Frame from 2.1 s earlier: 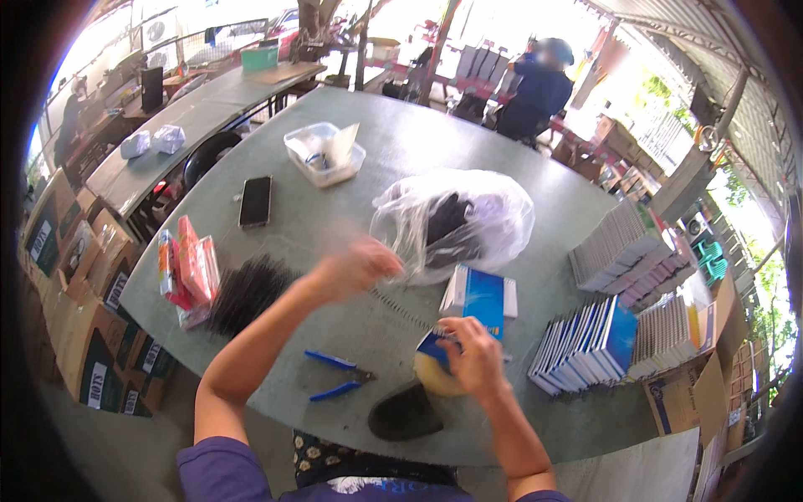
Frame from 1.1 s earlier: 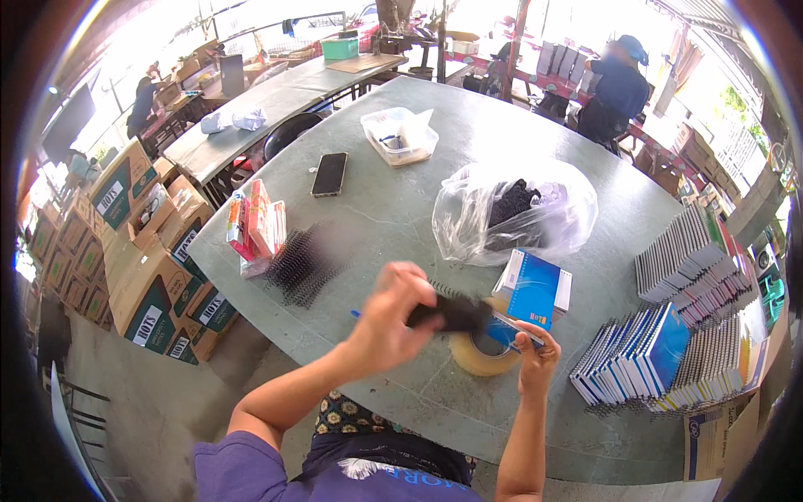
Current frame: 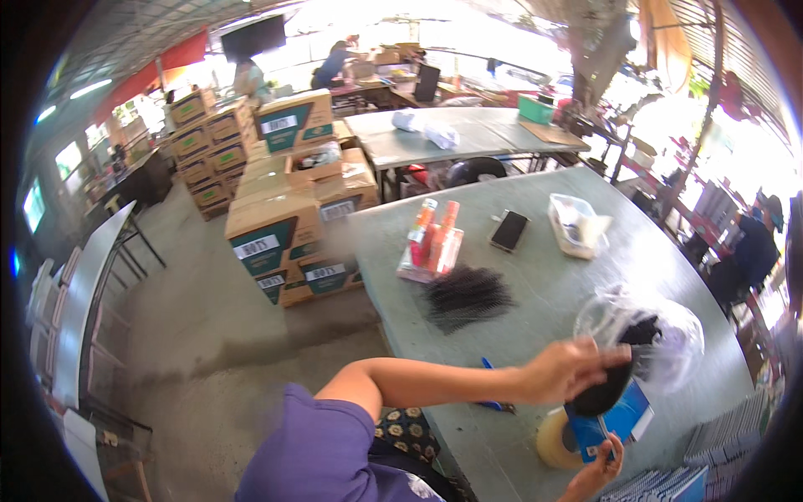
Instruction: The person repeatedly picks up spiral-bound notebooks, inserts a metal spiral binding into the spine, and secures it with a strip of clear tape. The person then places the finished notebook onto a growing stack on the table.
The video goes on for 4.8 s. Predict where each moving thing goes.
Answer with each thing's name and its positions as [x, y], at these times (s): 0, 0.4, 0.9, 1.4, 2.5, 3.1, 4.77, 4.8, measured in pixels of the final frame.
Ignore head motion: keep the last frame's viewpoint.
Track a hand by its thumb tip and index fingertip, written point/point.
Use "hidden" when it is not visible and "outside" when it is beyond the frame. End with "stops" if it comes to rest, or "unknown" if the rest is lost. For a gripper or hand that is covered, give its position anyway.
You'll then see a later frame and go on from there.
black rubber pad: [602, 383] [528, 444] [566, 418] [531, 455] [539, 442] [588, 407] [511, 478] [516, 478]
blue notebook: [592, 433] [587, 423] [587, 429] [577, 423] [574, 425] [580, 436] [572, 421] [573, 422]
black spiral coil: hidden hidden [560, 374] [574, 396] [563, 388] hidden [575, 409] [577, 410]
left hand: [584, 391]/[617, 373] [564, 423]/[583, 425] [560, 402]/[587, 389] [533, 446]/[545, 432] [526, 435]/[552, 417] [564, 410]/[589, 405] [516, 466]/[528, 454] [527, 460]/[539, 449]
right hand: [605, 440]/[607, 435] [605, 445]/[607, 435] [596, 437]/[602, 433] [583, 436]/[595, 429] [588, 435]/[586, 430] [584, 436]/[583, 433] [572, 440]/[581, 428] [572, 442]/[582, 429]

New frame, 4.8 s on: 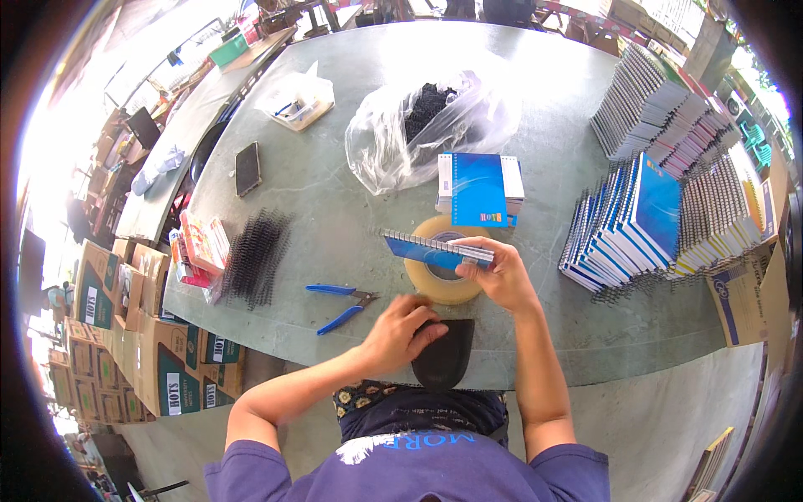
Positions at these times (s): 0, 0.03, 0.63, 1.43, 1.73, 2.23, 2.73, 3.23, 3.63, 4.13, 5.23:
black rubber pad: [443, 353] [442, 352] [441, 350] [441, 322] [419, 251] [435, 358] [430, 352] stops
blue notebook: [434, 252] [436, 254] [458, 261] [434, 255] [459, 254] [429, 261] [454, 260] [438, 253] [433, 255] [695, 178] [654, 205]
blue notebook: [478, 190] [478, 190] [478, 190] [478, 190] [478, 190] [478, 190] [478, 190] [478, 190] [478, 190] [478, 190] [496, 191]
black spiral coil: [424, 241] [426, 241] [441, 255] [399, 236] [409, 241] [426, 248] [452, 257] [438, 249] [428, 247] [678, 169] hidden
left hand: [441, 333]/[434, 316] [440, 322]/[435, 306] [448, 262]/[443, 251] [428, 311]/[428, 271] [409, 267]/[431, 234] [438, 342]/[447, 320] [449, 262]/[446, 244] [474, 270]/[478, 250] [475, 281]/[482, 267] [456, 238]/[457, 218] [451, 170]/[474, 166]
right hand: [457, 267]/[452, 249] [458, 268]/[453, 249] [471, 267]/[469, 251] [475, 249]/[472, 242] [483, 258]/[468, 245] [478, 260]/[464, 248] [471, 268]/[473, 257] [470, 267]/[475, 257] [475, 271]/[475, 262] [673, 220]/[678, 198] [516, 219]/[523, 193]

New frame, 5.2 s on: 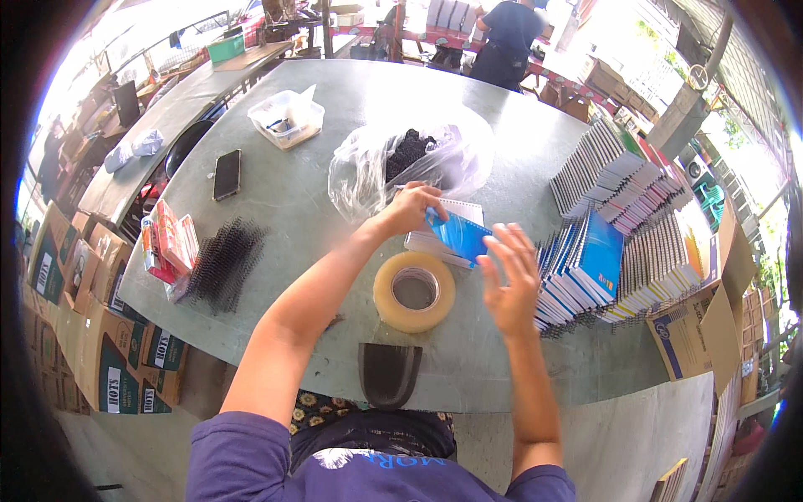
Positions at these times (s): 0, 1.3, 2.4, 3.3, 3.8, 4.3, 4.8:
black rubber pad: [389, 374] [389, 374] [389, 374] [389, 374] [396, 378] [375, 284] [409, 301]
blue notebook: [460, 236] [419, 288] [398, 282] [391, 283] [395, 287] [423, 294] [431, 293]
black spiral coil: hidden hidden [359, 279] [363, 274] [353, 277] [399, 276] [387, 272]
left hand: [423, 213]/[444, 211] [409, 301]/[410, 287] [367, 280]/[367, 270] [371, 281]/[364, 270] [397, 368]/[387, 345] [363, 297]/[384, 269] [388, 293]/[412, 265]
right hand: [480, 260]/[489, 239] [430, 288]/[448, 267] [406, 272]/[407, 261] [393, 269]/[398, 256] [410, 278]/[411, 264] [433, 299]/[432, 284] [428, 304]/[425, 288]

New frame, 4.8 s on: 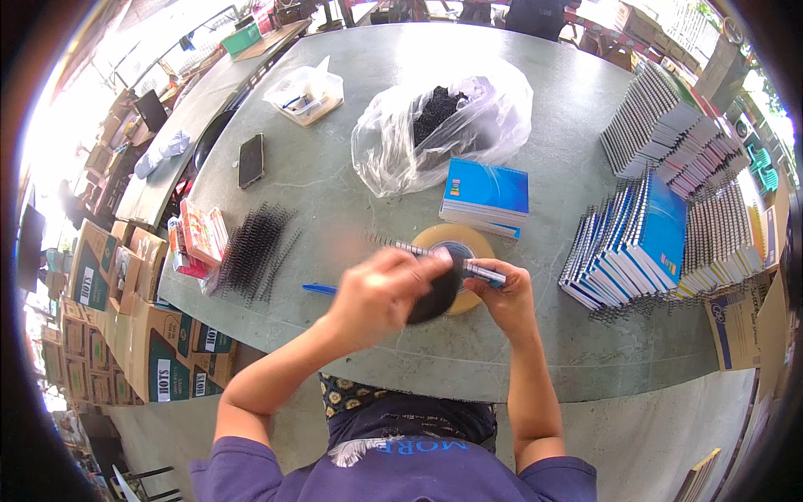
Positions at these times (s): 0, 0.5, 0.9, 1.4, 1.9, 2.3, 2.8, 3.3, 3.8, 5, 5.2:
black rubber pad: [433, 289] [451, 332] [437, 355] stops
blue notebook: [467, 271] [444, 270] [473, 267] [431, 258] [624, 243] [700, 200] [667, 225] stops
blue notebook: [487, 187] [487, 187] [487, 187] [487, 187] [487, 187] [487, 187] [487, 187] [492, 189] [502, 250] [454, 258] [452, 254]
black spiral coil: [417, 248] [440, 264] [471, 262] [432, 245] [629, 201] [716, 214] hidden hidden hidden hidden hidden
left hand: [412, 278]/[435, 246] [439, 319]/[461, 292] [453, 285]/[468, 261] [488, 295]/[491, 285] [531, 253]/[512, 167] [665, 235]/[696, 222] [491, 204]/[495, 194] [456, 214]/[465, 204] [360, 256]/[359, 254] [413, 264]/[415, 250] [415, 262]/[415, 250]
right hand: [464, 283]/[461, 265] [461, 287]/[454, 263] [466, 277]/[464, 259] [483, 289]/[476, 275] [676, 293]/[690, 260] [717, 319]/[726, 293] [707, 373]/[721, 348] [517, 266]/[520, 250] [492, 256]/[496, 242] [442, 251]/[441, 238] [429, 253]/[445, 241]

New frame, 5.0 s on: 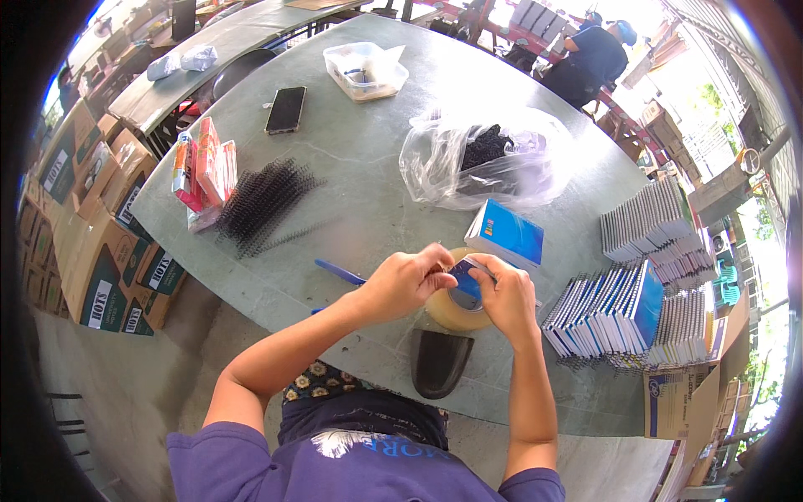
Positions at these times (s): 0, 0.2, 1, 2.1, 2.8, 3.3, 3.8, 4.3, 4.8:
black rubber pad: [439, 363] [439, 363] [439, 363] [446, 292] [479, 309] [507, 294] [497, 314] [447, 367] [447, 367]
blue notebook: [474, 280] [473, 276] [468, 279] [486, 286] [496, 289] [511, 300] [484, 277] [490, 280] [468, 270]
black spiral coil: [439, 267] [447, 264] [442, 263] [422, 244] [464, 265] [469, 264] [473, 263] [488, 266] [466, 256]
left hand: [449, 275]/[452, 263] [453, 274]/[454, 263] [448, 265]/[442, 257] [421, 280]/[458, 260] [458, 281]/[492, 264] [486, 277]/[517, 255] [486, 289]/[523, 276] [465, 328]/[481, 313] [508, 320]/[518, 310]
right hand: [473, 271]/[473, 259] [460, 269]/[474, 263] [468, 271]/[474, 259] [494, 289]/[495, 281] [487, 297]/[499, 273] [486, 300]/[489, 283] [485, 300]/[486, 279] [492, 298]/[496, 278] [492, 309]/[493, 300]

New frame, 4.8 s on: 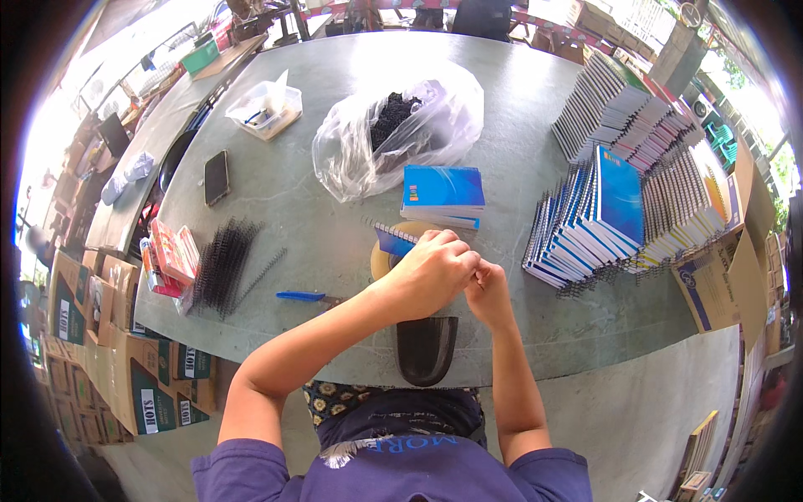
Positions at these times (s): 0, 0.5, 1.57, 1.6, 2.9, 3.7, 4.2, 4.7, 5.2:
black rubber pad: [427, 349] [427, 349] [427, 349] [427, 349] [427, 349] [427, 349] [427, 349] [427, 349] [327, 258]
blue notebook: [404, 246] [399, 247] [615, 190] stops
blue notebook: [443, 187] [443, 187] [443, 187] [443, 187] [417, 259] [408, 257] [408, 260] [409, 255] [431, 259]
black spiral coil: [260, 276] [260, 276] hidden hidden hidden [346, 253] [353, 246] [362, 245] [383, 253]
left hand: [465, 278]/[472, 263] [462, 275]/[466, 268] [322, 267]/[322, 254] [318, 268]/[318, 256] [384, 262]/[383, 241] [360, 259]/[362, 244] [367, 251]/[360, 235] [368, 249]/[355, 241] [346, 282]/[336, 251]
right hand: [455, 271]/[453, 262] [457, 270]/[449, 262] [592, 216]/[596, 188] [571, 214]/[572, 187] [403, 261]/[402, 249] [393, 245]/[388, 236] [391, 250]/[387, 241] [389, 248]/[388, 236] [441, 262]/[439, 247]

